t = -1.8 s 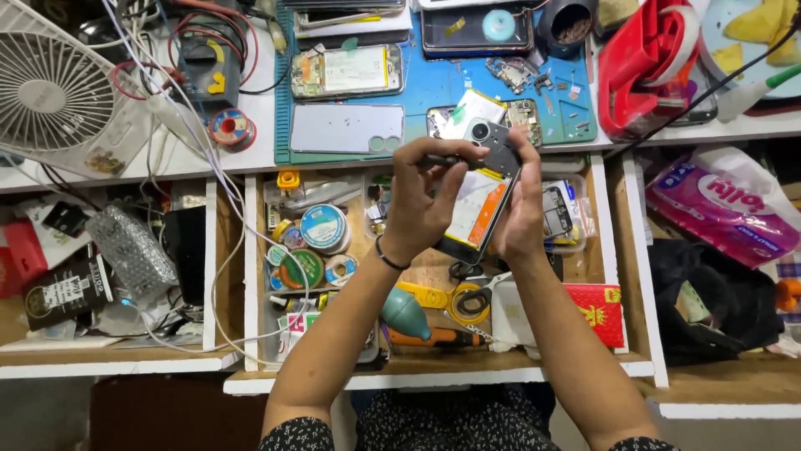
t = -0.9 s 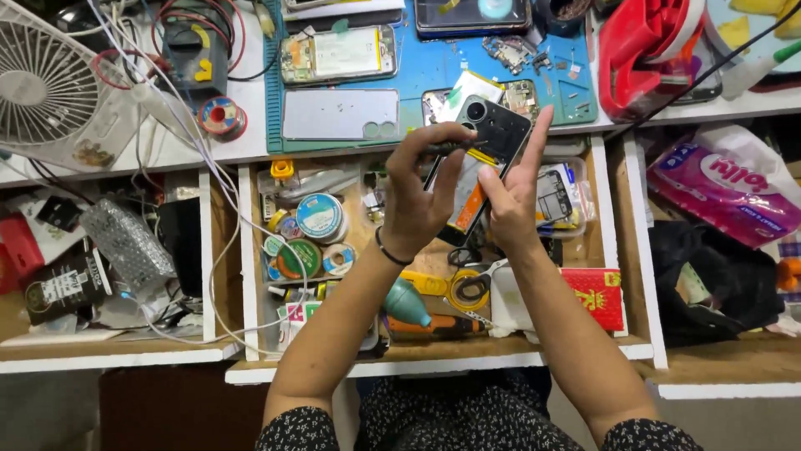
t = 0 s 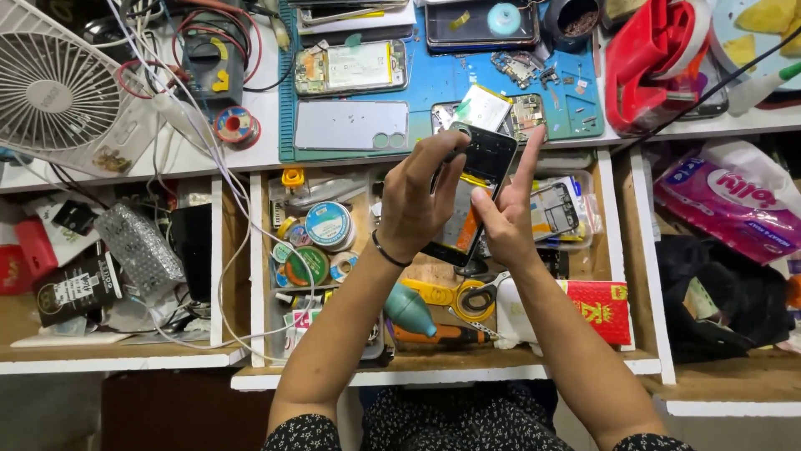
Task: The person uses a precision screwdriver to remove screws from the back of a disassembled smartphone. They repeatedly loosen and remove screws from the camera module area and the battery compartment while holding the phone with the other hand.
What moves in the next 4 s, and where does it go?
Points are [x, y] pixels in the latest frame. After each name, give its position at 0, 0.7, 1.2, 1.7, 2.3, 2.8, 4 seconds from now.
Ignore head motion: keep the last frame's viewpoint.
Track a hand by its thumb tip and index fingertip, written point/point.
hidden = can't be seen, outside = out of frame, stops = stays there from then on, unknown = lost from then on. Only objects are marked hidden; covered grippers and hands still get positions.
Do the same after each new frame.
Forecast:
opened smartphone with exposed battery: [466, 194] [461, 204] [445, 218] [448, 214] [445, 216] [450, 211] [450, 209]
precision screwdriver: [453, 152] [461, 151] [439, 147] [443, 159] [434, 138] [440, 134] hidden
left hand: [463, 158]/[457, 138] [465, 159]/[464, 138] [451, 156]/[457, 116] [477, 168]/[483, 127] [459, 136]/[441, 100] [460, 136]/[454, 99] [462, 143]/[452, 110]
right hand: [478, 189]/[544, 134] [474, 191]/[537, 131] [455, 210]/[508, 141] [461, 201]/[512, 134] [457, 207]/[510, 143] [463, 201]/[519, 138] [460, 199]/[519, 134]

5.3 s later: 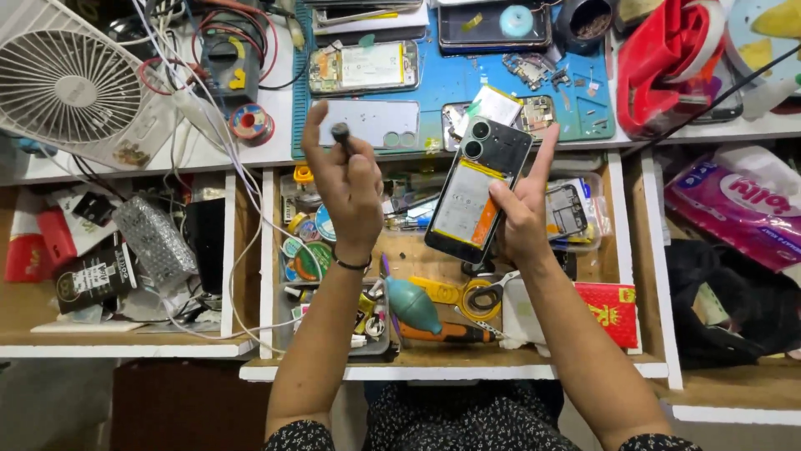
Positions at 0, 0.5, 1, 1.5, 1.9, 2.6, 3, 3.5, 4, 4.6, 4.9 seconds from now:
opened smartphone with exposed battery: [477, 190] [488, 179] [492, 174] [488, 173] [413, 202] [455, 169] [472, 189] [486, 183] [485, 184] [473, 186] [467, 191]
precision screwdriver: [344, 140] [428, 202] [427, 196] [419, 193] [341, 163] [393, 175] [410, 184] [317, 101] [338, 105] [401, 175] [408, 177]
left hand: [361, 155]/[324, 106] [462, 204]/[455, 207] [456, 200]/[452, 197] [457, 195]/[449, 189] [384, 182]/[367, 128] [436, 176]/[403, 190] [449, 191]/[417, 200] [322, 93]/[280, 74] [346, 96]/[331, 95] [405, 162]/[375, 166] [412, 167]/[381, 170]
right hand: [488, 185]/[557, 125] [503, 175]/[565, 121] [536, 162]/[568, 117] [564, 160]/[557, 126] [509, 169]/[442, 159] [463, 182]/[463, 159] [476, 178]/[523, 118] [497, 172]/[490, 153] [492, 172]/[487, 157] [484, 164]/[467, 157] [458, 178]/[459, 167]

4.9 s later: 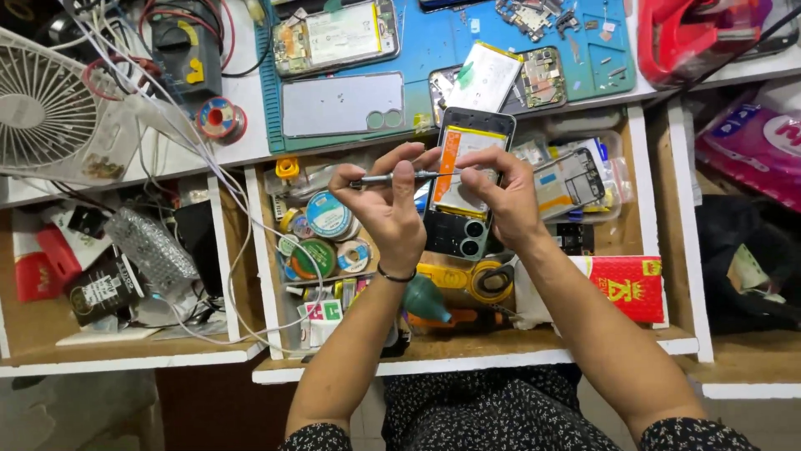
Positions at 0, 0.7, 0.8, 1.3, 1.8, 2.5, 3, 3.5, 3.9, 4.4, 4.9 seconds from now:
opened smartphone with exposed battery: [467, 183] [467, 188] [466, 192] [463, 196] [465, 197] [463, 198] [454, 194] [450, 198] [451, 200] [449, 199] [457, 197]
precision screwdriver: [398, 178] [395, 182] [419, 189] [420, 192] [422, 191] [406, 187] [377, 177] [385, 178] [390, 174] [408, 135] [426, 121]
left hand: [400, 166]/[366, 173] [408, 178]/[358, 176] [429, 188]/[383, 186] [432, 193]/[388, 189] [429, 192]/[389, 190] [415, 186]/[376, 180] [391, 171]/[361, 175] [402, 172]/[375, 173] [408, 172]/[379, 156] [420, 144]/[418, 106] [461, 133]/[429, 87]
right hand: [456, 170]/[456, 156] [480, 149]/[460, 172] [481, 151]/[461, 175] [482, 154]/[467, 184] [482, 155]/[469, 185] [506, 147]/[461, 179] [455, 188]/[441, 186] [453, 194]/[438, 195] [452, 196]/[435, 168] [452, 186]/[502, 109] [459, 184]/[509, 108]

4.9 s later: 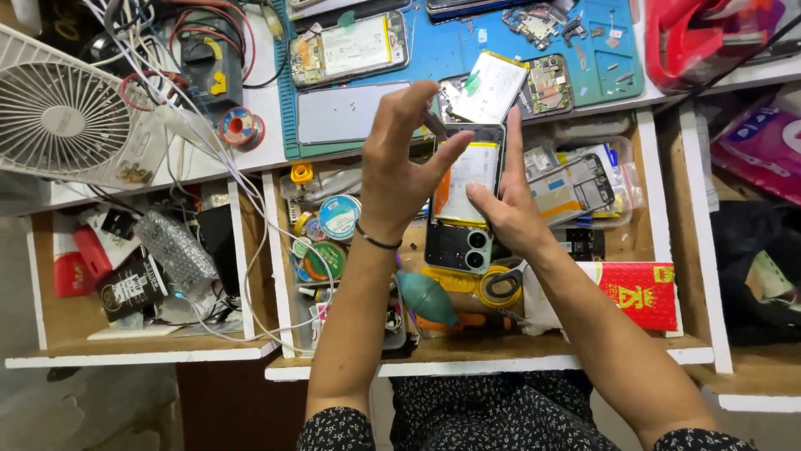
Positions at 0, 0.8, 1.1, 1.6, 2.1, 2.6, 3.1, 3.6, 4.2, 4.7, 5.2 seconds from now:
precision screwdriver: [433, 123] [441, 119] [437, 123] [435, 127] [435, 129] [424, 127] [415, 128] [417, 127] [425, 131] [422, 125] [400, 128]
left hand: [468, 135]/[436, 90] [475, 146]/[436, 86] [451, 136]/[436, 93] [444, 136]/[437, 94] [467, 145]/[449, 99] [453, 132]/[413, 89] [446, 129]/[409, 91] [450, 137]/[406, 88] [437, 144]/[431, 107] [441, 137]/[415, 102] [421, 134]/[390, 100]
right hand: [467, 185]/[517, 111] [482, 180]/[535, 107] [479, 178]/[537, 105] [472, 178]/[510, 109] [470, 185]/[506, 115] [468, 186]/[503, 117] [465, 189]/[501, 118] [463, 191]/[493, 123] [464, 189]/[500, 119] [468, 186]/[507, 117] [467, 185]/[514, 115]

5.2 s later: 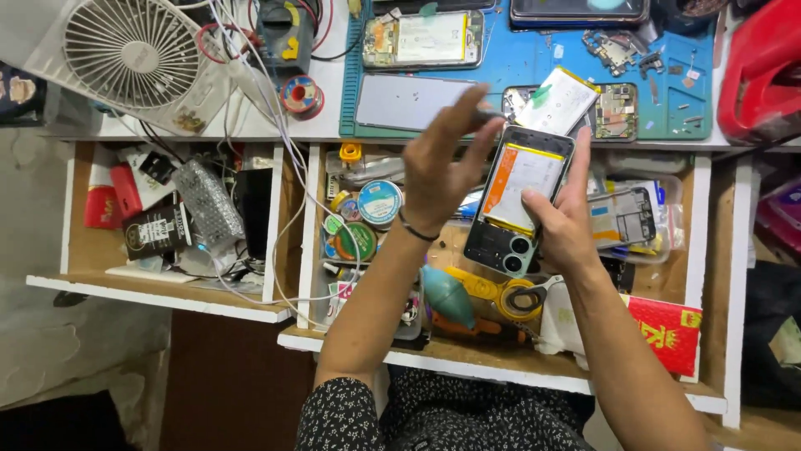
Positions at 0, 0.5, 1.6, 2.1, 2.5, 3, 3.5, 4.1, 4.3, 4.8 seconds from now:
opened smartphone with exposed battery: [518, 200] [528, 195] [534, 193] [532, 195] [534, 194] [530, 200] stops
precision screwdriver: [486, 118] [365, 102] [470, 160] [475, 163] [484, 179] [491, 185] [488, 184] [497, 188] [502, 186] [479, 181]
left hand: [502, 128]/[487, 87] [369, 109]/[337, 87] [464, 163]/[432, 135] [469, 169]/[438, 139] [482, 189]/[449, 161] [487, 194]/[461, 163] [483, 193]/[459, 164] [494, 201]/[471, 182] [494, 196]/[469, 176] [473, 189]/[448, 167]
right hand: [525, 189]/[588, 128] [528, 189]/[519, 158] [544, 175]/[532, 156] [533, 172]/[530, 168] [549, 165]/[530, 177] [544, 169]/[526, 183] [541, 171]/[526, 183] [543, 171]/[526, 182] [543, 172]/[527, 185] [551, 178]/[529, 160]

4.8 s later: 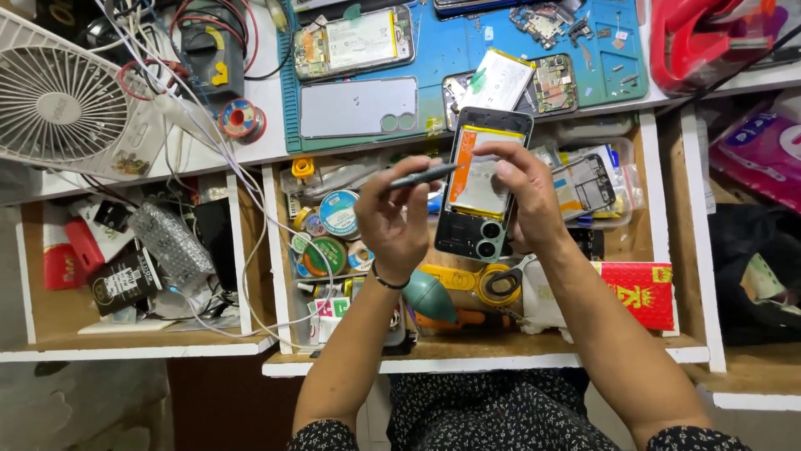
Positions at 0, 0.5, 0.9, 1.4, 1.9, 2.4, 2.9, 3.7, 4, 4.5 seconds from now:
opened smartphone with exposed battery: [483, 184] [476, 186] [474, 186] [472, 191] [468, 195] [457, 200] [456, 201] [460, 197] [454, 204] [453, 204]
precision screwdriver: [425, 175] [423, 125] [422, 127] [426, 128] [427, 102] [426, 110] [434, 108] [440, 108] [414, 111] [412, 108]
left hand: [423, 184]/[391, 167] [425, 136]/[413, 108] [425, 140]/[416, 114] [426, 140]/[424, 111] [437, 115]/[436, 63] [451, 105]/[429, 59] [442, 112]/[451, 69] [444, 120]/[457, 76] [435, 104]/[418, 73] [434, 101]/[413, 66]
right hand: [500, 159]/[476, 145] [477, 177]/[463, 177] [474, 177]/[462, 179] [471, 181]/[461, 183] [474, 181]/[533, 103] [460, 189]/[491, 117] [460, 187]/[492, 118] [465, 184]/[499, 116] [459, 191]/[490, 119] [457, 191]/[489, 118]

